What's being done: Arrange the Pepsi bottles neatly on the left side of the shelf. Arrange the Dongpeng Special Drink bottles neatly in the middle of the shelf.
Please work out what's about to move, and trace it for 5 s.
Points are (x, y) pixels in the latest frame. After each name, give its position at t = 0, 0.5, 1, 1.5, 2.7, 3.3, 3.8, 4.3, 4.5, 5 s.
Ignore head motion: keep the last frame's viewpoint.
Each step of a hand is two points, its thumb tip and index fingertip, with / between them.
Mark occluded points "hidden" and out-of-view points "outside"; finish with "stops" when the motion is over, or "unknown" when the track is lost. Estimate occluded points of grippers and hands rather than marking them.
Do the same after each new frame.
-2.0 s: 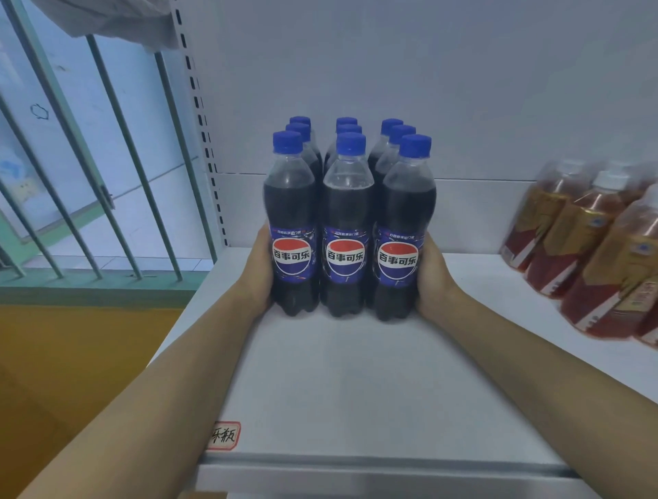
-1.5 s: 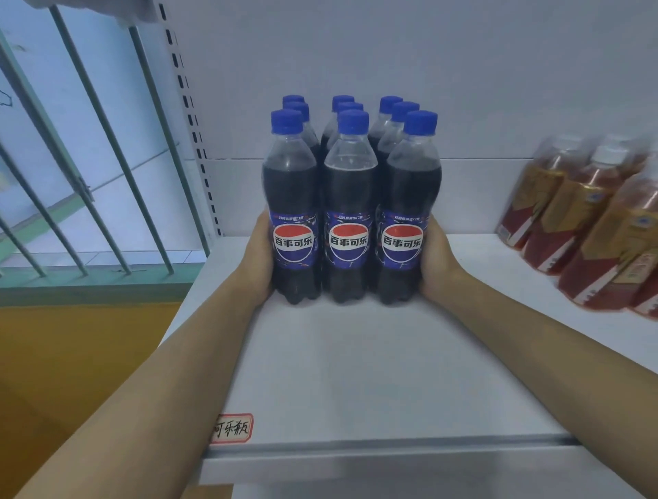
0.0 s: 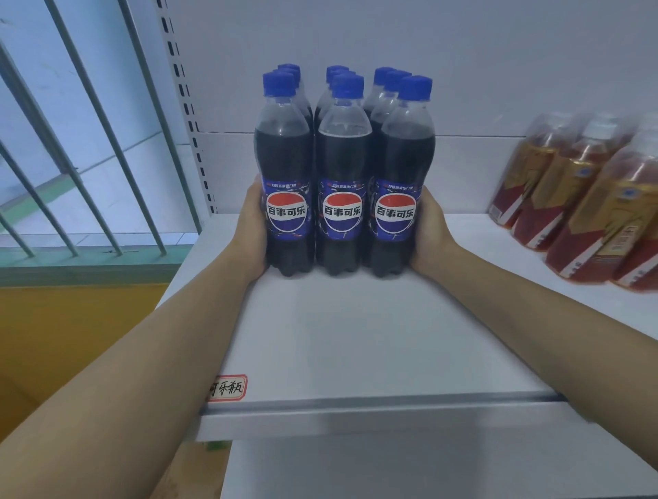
bunch of amber Dongpeng drink bottles: (584, 199) (584, 199) (584, 199) (584, 199) (621, 206) (606, 201) (617, 199) (583, 203) (588, 206) (593, 204)
left hand: (271, 175)/(308, 192) (337, 255)/(302, 204) (336, 253)/(298, 207) (365, 247)/(355, 249) (628, 255)/(585, 194) (607, 250)/(579, 203) outside/(592, 204) (519, 175)/(503, 188) (546, 181)/(575, 187) (558, 179)/(576, 188)
right hand: (403, 178)/(371, 187) (354, 252)/(387, 193) (350, 249)/(392, 190) (501, 290)/(486, 273) outside (653, 247)/outside outside outside outside/(630, 177) (648, 182)/(656, 190)

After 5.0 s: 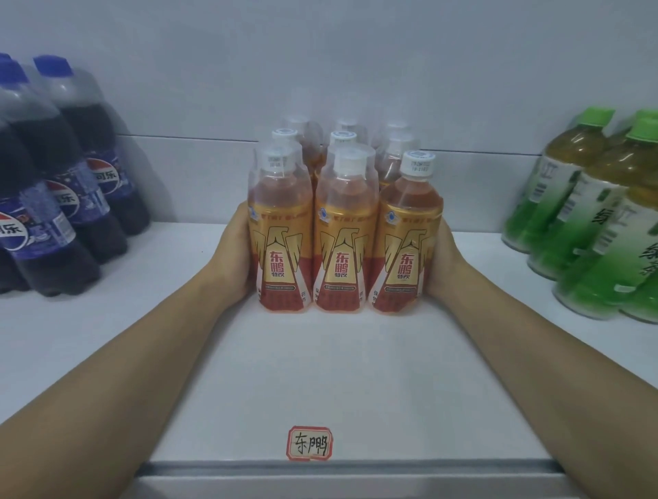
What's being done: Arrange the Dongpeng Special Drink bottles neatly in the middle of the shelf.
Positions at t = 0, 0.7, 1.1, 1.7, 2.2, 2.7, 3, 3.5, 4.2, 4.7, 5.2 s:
bunch of amber Dongpeng drink bottles: (343, 221) (344, 223) (343, 222) (343, 218) (342, 217) (343, 215) (344, 217) (346, 217) (325, 216) stops
left hand: (263, 192)/(303, 203) (252, 185)/(304, 190) (254, 183)/(302, 187) (302, 270)/(296, 201) (314, 271)/(300, 216) (316, 290)/(299, 238) (327, 294)/(295, 236) (325, 288)/(287, 228) (518, 308)/(517, 296) (564, 211)/(539, 212) (561, 215)/(617, 229)
right hand: (410, 198)/(382, 210) (417, 194)/(378, 198) (410, 194)/(380, 201) (464, 160)/(455, 141) (353, 271)/(403, 212) (359, 272)/(391, 232) (344, 287)/(425, 200) (344, 285)/(424, 204) (643, 351)/(606, 334) outside outside

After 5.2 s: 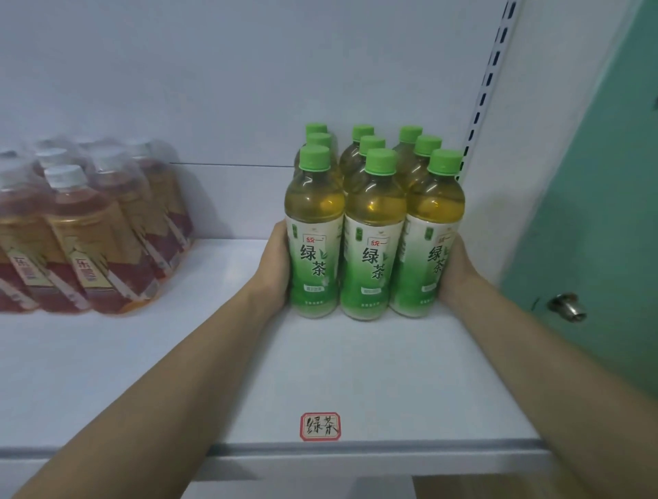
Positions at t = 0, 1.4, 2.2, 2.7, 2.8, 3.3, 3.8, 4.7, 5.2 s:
left hand: (293, 221)/(330, 233) (336, 306)/(314, 252) (333, 302)/(312, 250) (338, 303)/(311, 246) (354, 308)/(306, 236) (357, 303)/(306, 240) (274, 208)/(318, 216) (288, 213)/(326, 225) (260, 198)/(313, 202)
right hand: (423, 217)/(402, 233) (363, 284)/(424, 221) (397, 297)/(424, 234) (387, 297)/(424, 239) (381, 297)/(428, 229) (365, 284)/(417, 226) (419, 202)/(391, 212) (412, 218)/(392, 234) (478, 185)/(443, 188)

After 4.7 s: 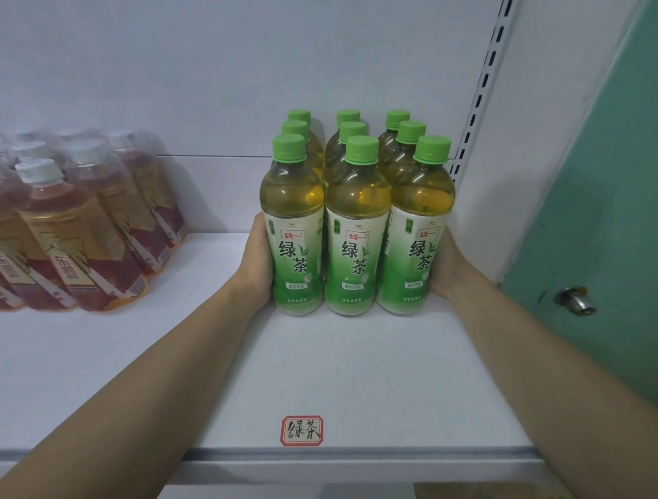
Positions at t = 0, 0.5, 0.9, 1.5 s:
left hand: (277, 206)/(316, 218) (245, 191)/(302, 194) (321, 307)/(305, 241) (337, 314)/(297, 234)
right hand: (408, 209)/(386, 227) (478, 174)/(441, 177) (369, 303)/(406, 226) (356, 301)/(411, 224)

